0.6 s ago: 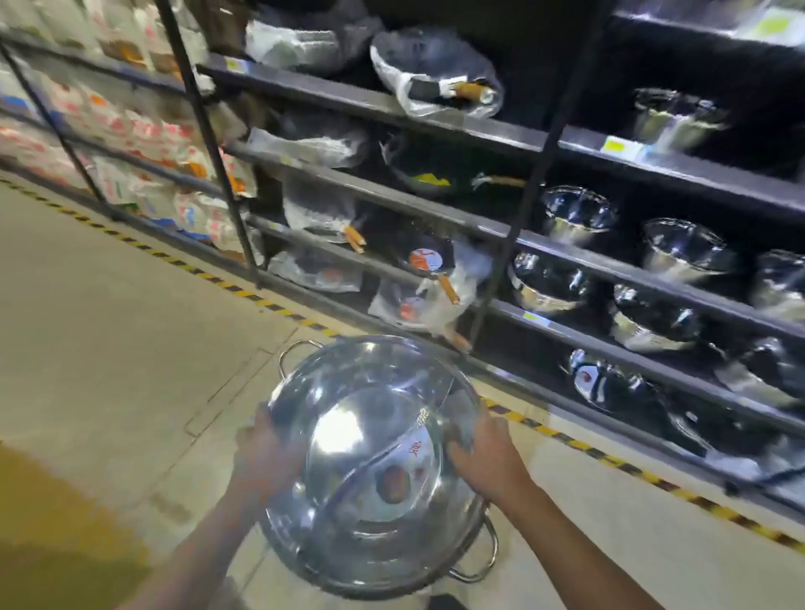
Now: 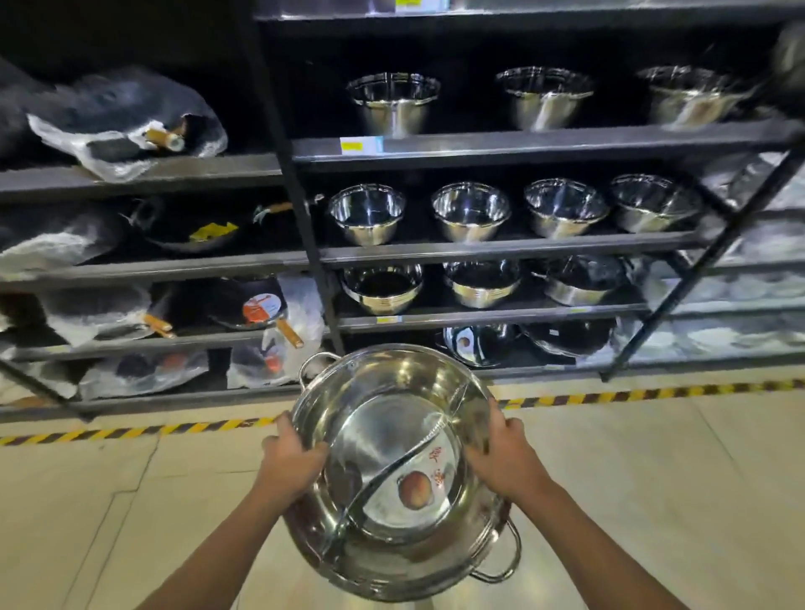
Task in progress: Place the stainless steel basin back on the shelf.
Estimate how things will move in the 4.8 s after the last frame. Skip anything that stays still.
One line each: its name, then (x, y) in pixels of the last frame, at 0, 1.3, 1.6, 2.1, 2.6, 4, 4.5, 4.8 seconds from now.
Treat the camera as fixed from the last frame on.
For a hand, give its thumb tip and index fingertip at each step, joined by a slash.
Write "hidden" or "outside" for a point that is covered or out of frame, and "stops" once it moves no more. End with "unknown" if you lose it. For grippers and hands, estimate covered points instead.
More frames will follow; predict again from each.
stainless steel divided basin with two handles: (396, 470) (420, 418) (415, 414) (402, 376) (405, 364) (397, 355) stops
left hand: (326, 447)/(298, 425) (379, 390)/(366, 386) (383, 388)/(369, 391) (373, 372)/(361, 366) (374, 365)/(367, 357) (391, 381)/(388, 372) (396, 374)/(390, 367) (383, 377)/(377, 363)
right hand: (457, 435)/(490, 393) (456, 389)/(462, 376) (446, 389)/(449, 383) (434, 371)/(436, 362) (430, 358)/(435, 352) (438, 381)/(439, 374) (454, 380)/(455, 372) (424, 378)/(431, 360)

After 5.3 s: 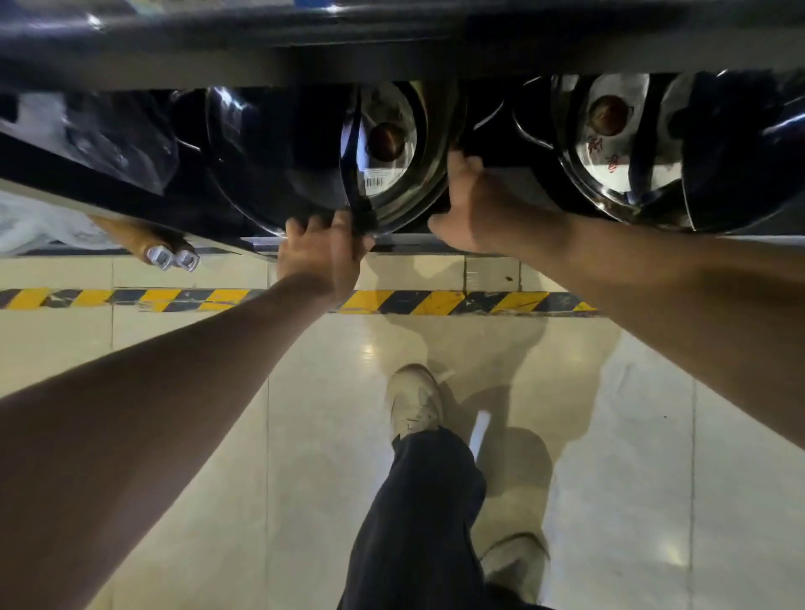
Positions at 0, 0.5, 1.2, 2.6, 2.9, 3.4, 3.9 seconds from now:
stainless steel divided basin with two handles: (330, 153) (332, 149) (611, 171) stops
left hand: (367, 236)/(342, 222) (368, 219)/(342, 204) (585, 240)/(591, 185) outside unknown
right hand: (432, 217)/(447, 148) (442, 241)/(444, 161) (718, 280)/(763, 204) outside unknown

